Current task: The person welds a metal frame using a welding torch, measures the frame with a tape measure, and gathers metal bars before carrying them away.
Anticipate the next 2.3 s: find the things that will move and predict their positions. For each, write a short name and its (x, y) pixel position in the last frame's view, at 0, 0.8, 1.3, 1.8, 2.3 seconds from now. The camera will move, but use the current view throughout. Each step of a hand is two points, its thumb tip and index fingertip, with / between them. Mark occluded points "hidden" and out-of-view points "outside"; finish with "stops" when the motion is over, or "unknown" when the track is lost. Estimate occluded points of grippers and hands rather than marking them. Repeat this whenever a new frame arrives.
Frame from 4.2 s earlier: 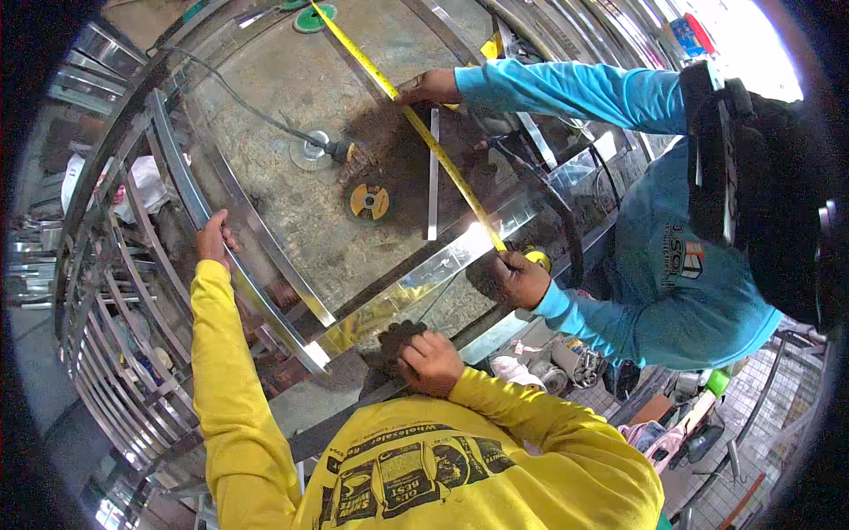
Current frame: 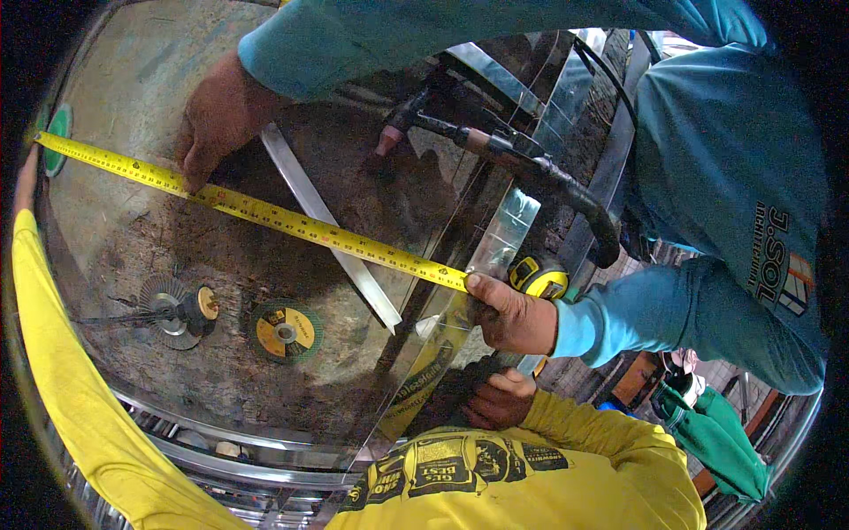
right hand: (489, 405)/(489, 398) (497, 406)/(496, 408) (468, 401)/(483, 391) (476, 374)/(482, 357) (475, 366)/(481, 351)

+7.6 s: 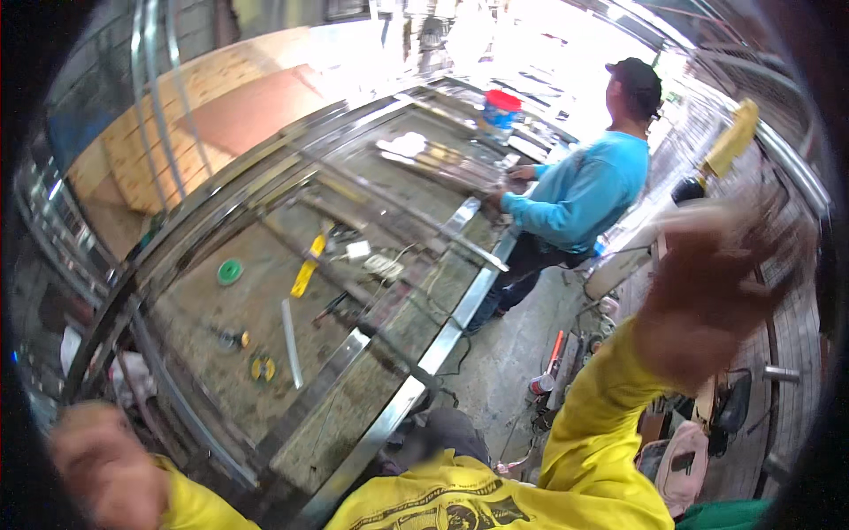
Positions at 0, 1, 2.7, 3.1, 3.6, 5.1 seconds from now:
curved steel bar: hidden hidden (276, 220) (344, 212) (485, 214) (420, 202)
curved steel bar: (318, 265) (318, 265) (318, 265) (318, 265) (318, 265) (435, 185)
right hand: (685, 266)/(656, 199) (561, 95)/(560, 93) (551, 127)/(503, 130) (544, 160)/(531, 165) (528, 241)/(522, 226) (520, 183)/(520, 181)

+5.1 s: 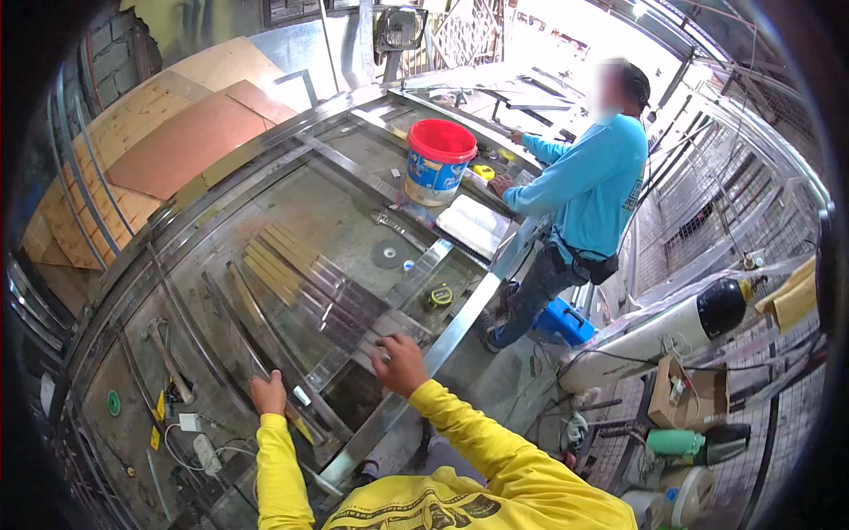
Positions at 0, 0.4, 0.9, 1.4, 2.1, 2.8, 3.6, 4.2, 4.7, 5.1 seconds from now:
curved steel bar: (249, 351) (242, 355) (262, 330) (269, 308) stops
black and yellow tape measure: (440, 295) (440, 295) (442, 293) (413, 278) (437, 302) (430, 318) (432, 329) (427, 330) (418, 339) (421, 344)
left hand: (277, 369)/(264, 377) (271, 381)/(259, 388) (290, 371)/(288, 375) (313, 340)/(303, 349) (352, 294)/(340, 304) (418, 315)/(417, 318) (404, 327)/(394, 323) (426, 334)/(420, 327) (420, 342)/(411, 332) (420, 346)/(413, 334)
right hand: (377, 354)/(382, 344) (446, 309)/(448, 303) (436, 303)/(437, 288) (416, 292)/(408, 274) (438, 306)/(439, 286) (427, 321)/(423, 323) (432, 335)/(426, 333) (429, 334)/(424, 332) (420, 341)/(414, 339) (422, 348)/(417, 345)

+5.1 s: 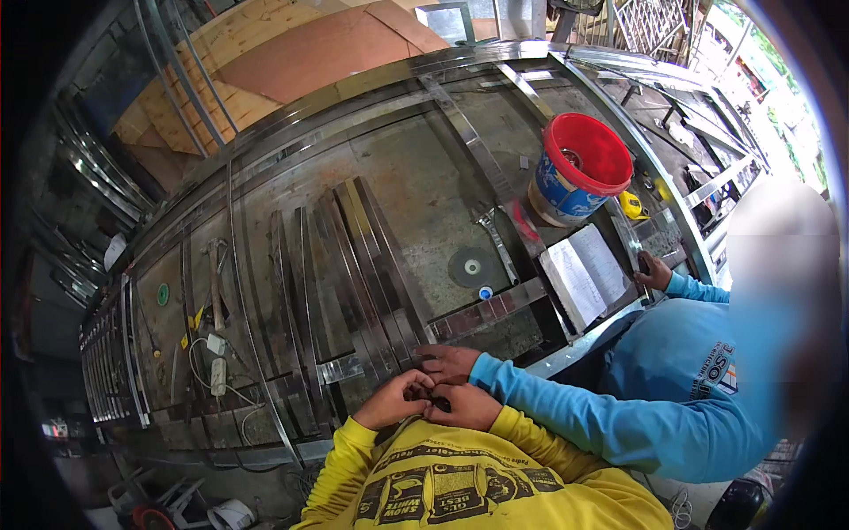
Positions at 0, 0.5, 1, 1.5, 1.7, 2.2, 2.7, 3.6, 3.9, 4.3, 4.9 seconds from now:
bundle of steel bars: (373, 281) (373, 281) (373, 281) (373, 281) (373, 281) (373, 281) (373, 281) (373, 281) (373, 281) (357, 292) (368, 289)
curved steel bar: (309, 311) (309, 311) (309, 311) (309, 311) (309, 311) (309, 311) (309, 311) (306, 310) (312, 309) (308, 310) (341, 299)
curved steel bar: (288, 314) (288, 314) (288, 314) (288, 314) (288, 314) (288, 314) (288, 314) (283, 316) (288, 309) (295, 312) (321, 308)
black and yellow tape measure: (435, 401) (448, 401) (442, 395) (442, 391) (443, 390) (444, 390) (445, 389) (445, 300) (427, 282) stops
left hand: (430, 405)/(432, 388) (437, 404)/(439, 391) (431, 397)/(430, 386) (432, 392)/(431, 379) (432, 392)/(432, 379) (432, 391)/(431, 378) (432, 389)/(434, 376) (322, 343)/(299, 340) (318, 332)/(280, 315) (319, 326)/(288, 309) (362, 307)/(327, 295)

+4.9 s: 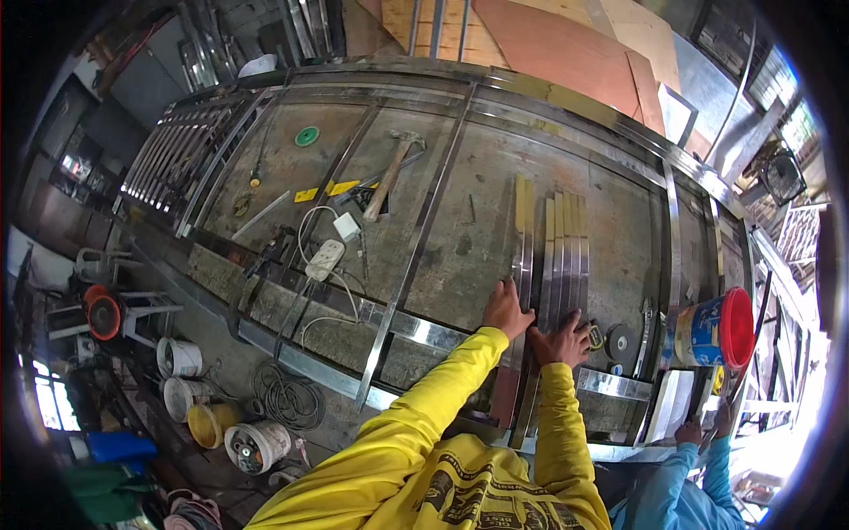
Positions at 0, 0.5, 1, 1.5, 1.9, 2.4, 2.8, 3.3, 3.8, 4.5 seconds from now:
bundle of steel bars: (562, 305) (584, 325) (587, 322) (569, 318) (569, 321) (563, 345) (567, 324) (583, 310) (582, 304) (586, 297)
curved steel bar: (525, 291) (556, 312) hidden hidden hidden hidden hidden hidden hidden hidden
curved steel bar: (515, 289) (548, 311) hidden hidden hidden hidden hidden hidden hidden hidden
left hand: (533, 311)/(506, 274) (557, 329)/(533, 290) (539, 351)/(523, 323) (449, 426)/(447, 417) (338, 421)/(339, 418) (344, 390)/(348, 390) (527, 308)/(519, 304) (556, 290)/(564, 301) (554, 280)/(571, 289) (587, 291)/(570, 277)
right hand: (534, 329)/(583, 311) (554, 338)/(600, 326) (561, 338)/(606, 326) (563, 336)/(606, 328) (554, 363)/(585, 367) (508, 436)/(529, 435) (607, 328)/(620, 333) (595, 308)/(589, 303) (589, 300)/(587, 297) (583, 302)/(598, 285)

